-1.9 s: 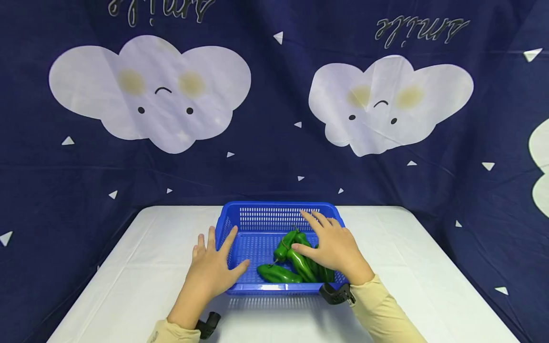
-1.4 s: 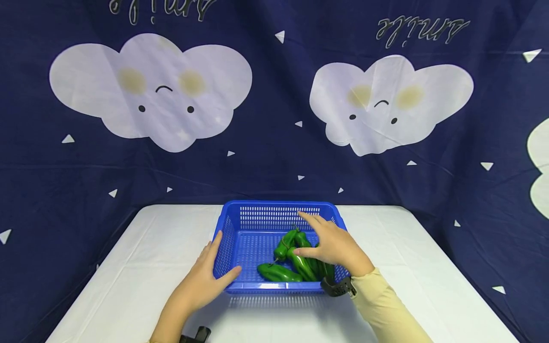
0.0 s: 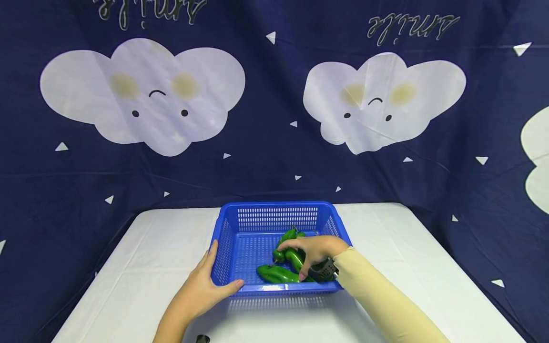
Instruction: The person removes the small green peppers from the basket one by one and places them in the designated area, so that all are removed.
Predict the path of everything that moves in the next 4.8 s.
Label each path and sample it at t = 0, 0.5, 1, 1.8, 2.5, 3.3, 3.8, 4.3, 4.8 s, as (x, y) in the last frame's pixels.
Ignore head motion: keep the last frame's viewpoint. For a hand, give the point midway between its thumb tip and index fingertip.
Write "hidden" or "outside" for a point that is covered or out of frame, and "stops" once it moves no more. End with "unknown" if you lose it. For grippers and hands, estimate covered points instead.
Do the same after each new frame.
slender light green pepper: (297, 263) (298, 262) (298, 261) (300, 249) stops
right hand: (288, 266) (291, 268) (291, 265) (289, 245) stops

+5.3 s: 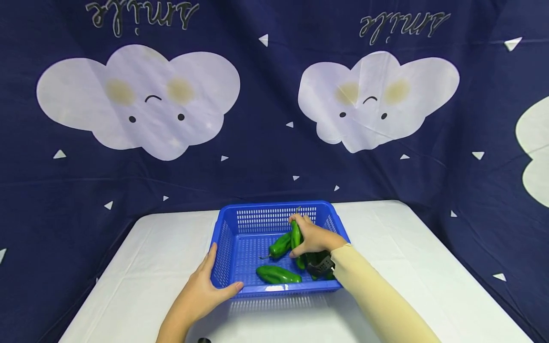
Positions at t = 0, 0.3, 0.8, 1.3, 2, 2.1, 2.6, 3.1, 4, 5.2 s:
slender light green pepper: (297, 243) (299, 240) (324, 226) (355, 224) (371, 238) (372, 243) (370, 250) stops
right hand: (290, 239) (292, 236) (317, 222) (349, 219) (365, 235) (366, 239) (363, 252) (358, 235) (314, 220) (298, 247)

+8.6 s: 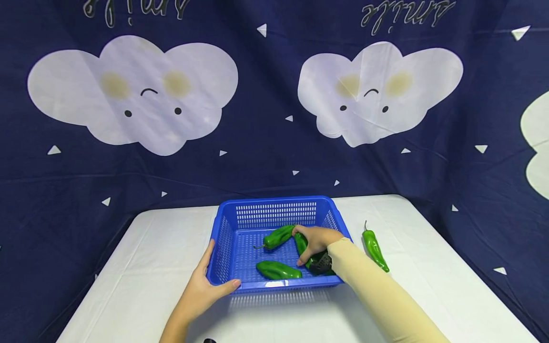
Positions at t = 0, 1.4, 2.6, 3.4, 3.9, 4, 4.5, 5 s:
dark green pepper: (304, 250) (303, 250) (302, 246) (331, 224) (372, 225) (379, 228) (393, 240) (392, 251)
right hand: (295, 251) (296, 252) (293, 247) (322, 222) (363, 221) (370, 225) (387, 237) (386, 247)

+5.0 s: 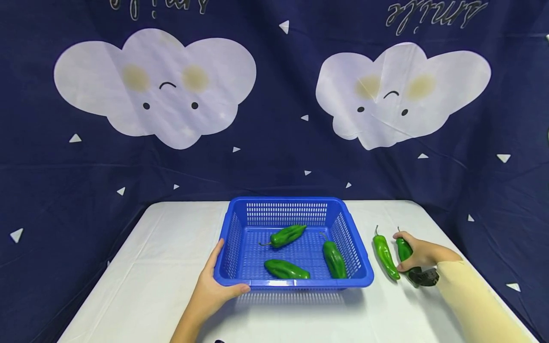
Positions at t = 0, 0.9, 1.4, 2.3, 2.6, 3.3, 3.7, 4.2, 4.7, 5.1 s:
right hand: (398, 254) (394, 238) (364, 212) (323, 216) (321, 222) (321, 239) (322, 247) (325, 255) (323, 256) (322, 259)

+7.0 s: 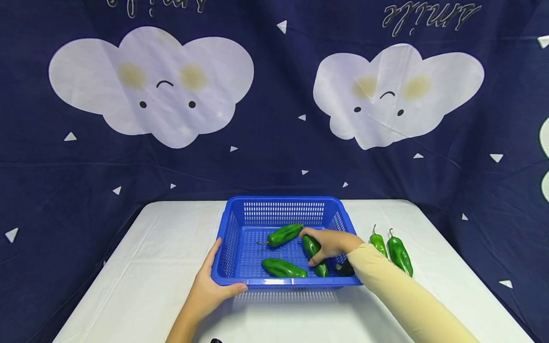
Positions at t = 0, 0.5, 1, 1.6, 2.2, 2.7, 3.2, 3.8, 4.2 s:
dark green pepper: (315, 255) (315, 255) (315, 255) (315, 254) (314, 252) (315, 242) (335, 229) (375, 232) (388, 245)
right hand: (305, 253) (306, 253) (306, 253) (306, 253) (305, 250) (305, 237) (326, 223) (365, 225) (378, 239)

